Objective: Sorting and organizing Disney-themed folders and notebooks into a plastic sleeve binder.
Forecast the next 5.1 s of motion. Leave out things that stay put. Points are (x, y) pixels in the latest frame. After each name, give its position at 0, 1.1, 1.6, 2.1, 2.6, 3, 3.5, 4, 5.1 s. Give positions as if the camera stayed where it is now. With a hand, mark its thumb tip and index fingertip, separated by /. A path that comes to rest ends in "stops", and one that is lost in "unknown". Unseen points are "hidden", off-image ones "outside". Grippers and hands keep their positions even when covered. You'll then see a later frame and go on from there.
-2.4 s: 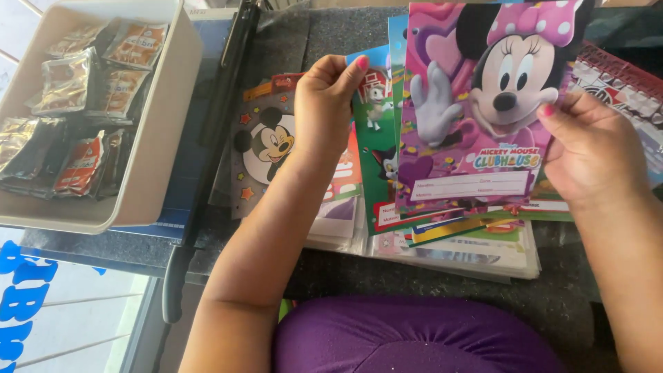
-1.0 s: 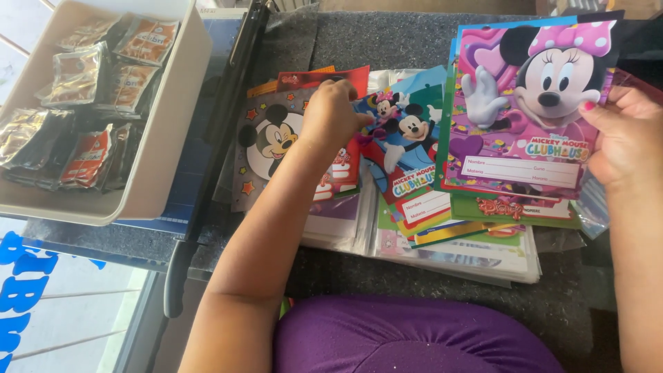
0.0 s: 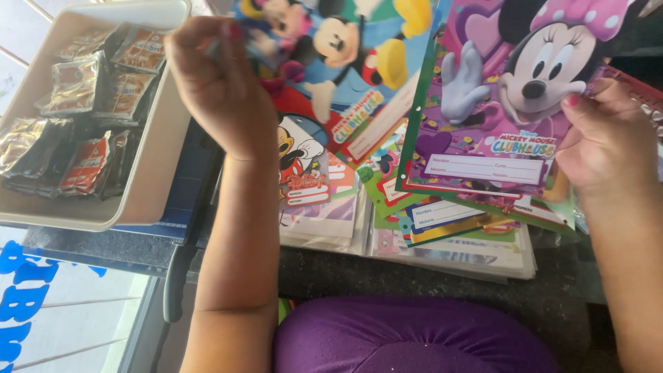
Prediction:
stack of covers with pink Minnie Mouse on top: (502, 93) (501, 102) (464, 130) (438, 144) (433, 149) (452, 148) (467, 145) (450, 168) (448, 167)
blue Mickey and Minnie Clubhouse cover: (337, 62) (358, 107) (371, 154) hidden hidden hidden hidden hidden hidden
left hand: (227, 31)/(229, 34) (288, 38)/(285, 43) (385, 77)/(374, 78) (386, 85)/(381, 71) (365, 90)/(369, 69) (292, 47)/(296, 35) (268, 40)/(273, 30) (293, 48)/(297, 40) (306, 54)/(309, 51)
right hand: (568, 97)/(572, 74) (559, 104)/(562, 78) (524, 126)/(530, 111) (490, 146)/(495, 103) (486, 154)/(495, 98) (506, 150)/(521, 97) (521, 144)/(539, 93) (499, 162)/(516, 110) (498, 160)/(506, 120)

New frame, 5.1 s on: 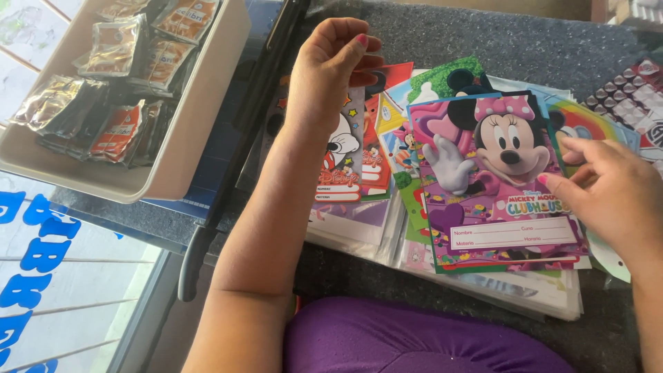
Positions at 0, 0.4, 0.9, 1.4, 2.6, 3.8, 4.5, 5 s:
stack of covers with pink Minnie Mouse on top: (493, 178) (493, 178) (493, 178) (493, 178) outside (552, 129) (557, 137) (561, 132)
green Disney cover with Mickey and Minnie: (406, 145) (406, 145) (406, 145) (406, 145) (455, 139) (456, 155) hidden hidden
orange Mickey cover with green hat: hidden hidden hidden hidden (485, 230) hidden (442, 170) (441, 167)
left hand: (361, 38)/(365, 35) (370, 45)/(375, 39) (372, 68)/(373, 70) (412, 121)/(380, 131) (411, 112)/(369, 128) (465, 99)/(465, 103) (415, 119)/(402, 119) (411, 104)/(402, 116)
right hand: (548, 178)/(565, 136) (547, 179)/(561, 145) (546, 178)/(559, 150) (542, 179)/(552, 150) outside (601, 149)/(596, 125) stops

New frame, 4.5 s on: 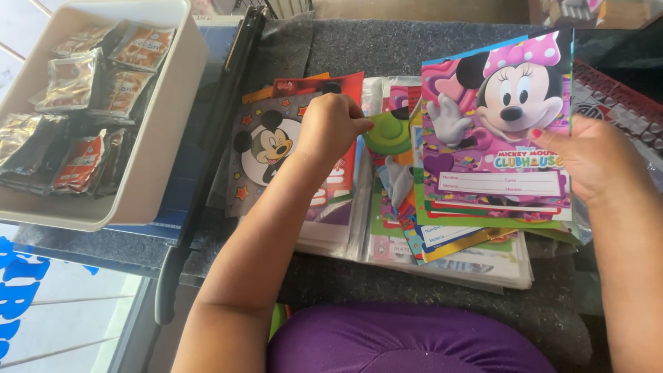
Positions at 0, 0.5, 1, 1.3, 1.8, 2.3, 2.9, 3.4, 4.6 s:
stack of covers with pink Minnie Mouse on top: (495, 130) (497, 125) (499, 120) (535, 89) (559, 79) (509, 111) (554, 91) (583, 88) (570, 90)
orange Mickey cover with green hat: (404, 171) (401, 168) (384, 138) (340, 80) (366, 99) (413, 138) (443, 122) (479, 106) (469, 117)
green and blue Mickey Clubhouse cover: hidden hidden (423, 198) (423, 198) (423, 198) (423, 198) (418, 183) (412, 170) (297, 100)
left hand: (370, 126)/(358, 127) (362, 112)/(355, 124) (323, 76)/(324, 87) (244, 36)/(247, 41) (270, 33)/(270, 44) (398, 51)/(402, 59) (367, 131)/(355, 132) (338, 112)/(342, 118) (239, 56)/(224, 59)
right hand: (530, 135)/(530, 121) (532, 133)/(531, 117) (536, 132)/(536, 113) (567, 109)/(570, 82) (596, 91)/(598, 57) (555, 119)/(552, 102) (594, 100)/(595, 85) (638, 84)/(634, 70) (620, 103)/(608, 56)

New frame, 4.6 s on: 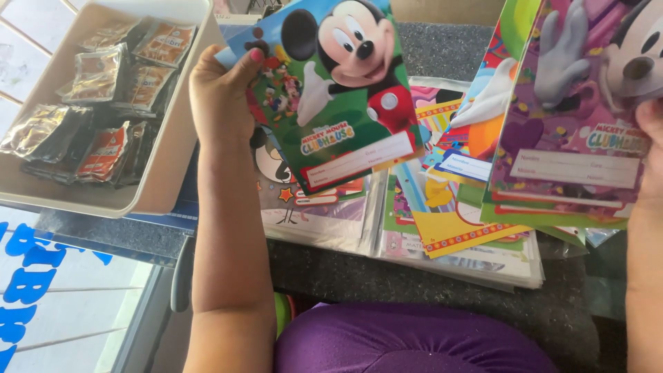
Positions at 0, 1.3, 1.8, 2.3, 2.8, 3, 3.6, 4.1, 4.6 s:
stack of covers with pink Minnie Mouse on top: (585, 93) (546, 98) (561, 120) (540, 110) (545, 110) stops
orange Mickey cover with green hat: (482, 119) (444, 128) (477, 157) (447, 152) (456, 151) (458, 155) (460, 159) (458, 160) (465, 164)
green and blue Mickey Clubhouse cover: (326, 93) (420, 144) (446, 148) (423, 142) (435, 135) (435, 137) (433, 154) stops
blue Mickey and Minnie Clubhouse cover: hidden (388, 140) (384, 174) stops
left hand: (262, 52)/(248, 55) (351, 90)/(354, 104) (412, 113)/(412, 118) (432, 140)/(404, 154) (418, 132)/(411, 145) (419, 146)/(407, 157) (416, 148)/(417, 158) (421, 152)/(417, 157) (423, 156)/(425, 157)
right hand: (636, 106)/(624, 60) (577, 117)/(587, 80) (610, 122)/(609, 82) (589, 122)/(582, 82) (577, 127)/(573, 90) (573, 131)/(564, 104) (569, 131)/(561, 108) (564, 130)/(552, 112) (566, 131)/(556, 105)

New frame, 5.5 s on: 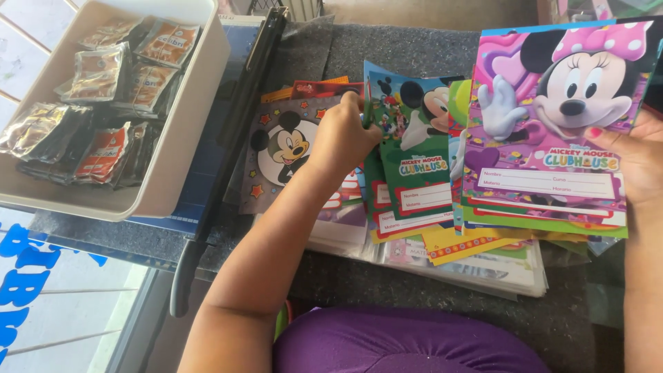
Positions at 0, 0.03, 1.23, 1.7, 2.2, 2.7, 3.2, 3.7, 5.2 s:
stack of covers with pink Minnie Mouse on top: (554, 119) (555, 120) (510, 139) (494, 132) (537, 104) (543, 111) (503, 128) (494, 120) (449, 88)
orange Mickey cover with green hat: (460, 145) (461, 145) (431, 153) hidden hidden hidden hidden hidden hidden
green and blue Mickey Clubhouse cover: (417, 140) (418, 140) (423, 169) hidden hidden hidden hidden hidden hidden
blue Mickey and Minnie Clubhouse cover: (397, 181) (397, 181) (397, 181) (397, 181) (397, 181) (422, 162) (415, 165) (459, 224) hidden
green cover with red barn: (378, 166) (379, 166) (402, 142) (410, 116) (437, 75) (464, 72) (426, 104) (409, 88) hidden
left hand: (370, 130)/(359, 115) (371, 130)/(360, 110) (401, 136)/(396, 128) (432, 152)/(428, 120) (406, 132)/(398, 102) (393, 152)/(355, 124) (395, 136)/(364, 105) (414, 135)/(410, 110) (389, 118)/(381, 103)
right hand: (588, 132)/(592, 103) (589, 132)/(593, 102) (540, 145)/(545, 118) (532, 145)/(541, 115) (554, 138)/(563, 106) (568, 131)/(580, 100) (530, 145)/(539, 121) (518, 146)/(531, 119) (509, 115)/(535, 81)

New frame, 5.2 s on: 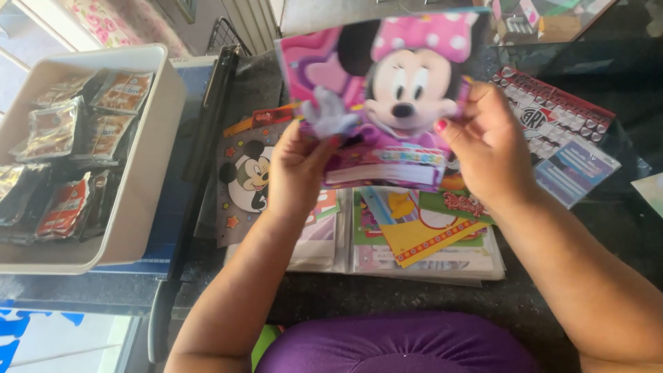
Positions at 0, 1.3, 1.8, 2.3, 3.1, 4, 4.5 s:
stack of covers with pink Minnie Mouse on top: (383, 104) (278, 109) (275, 110) (283, 121) (343, 209) (338, 207) (304, 196)
yellow Donald and Mickey cover: (425, 223) (425, 223) (408, 177) (475, 105) (363, 133) (366, 132) (313, 103)
yellow cover with red patterned border: hidden hidden hidden hidden (305, 154) (315, 157) (241, 117)
green Mickey and Pluto cover: (466, 202) (523, 168) (507, 174) stops
left hand: (337, 137)/(327, 124) (253, 146)/(246, 131) (251, 144)/(245, 127) (256, 146)/(249, 135) (317, 167)/(326, 161) (328, 167)/(330, 170) (265, 144)/(271, 143)
right hand: (439, 121)/(453, 90) (582, 226)/(558, 201) (454, 217)/(483, 172) (541, 160)/(548, 151) (453, 171)/(455, 161) (437, 171)/(455, 185) (495, 149)/(495, 143)

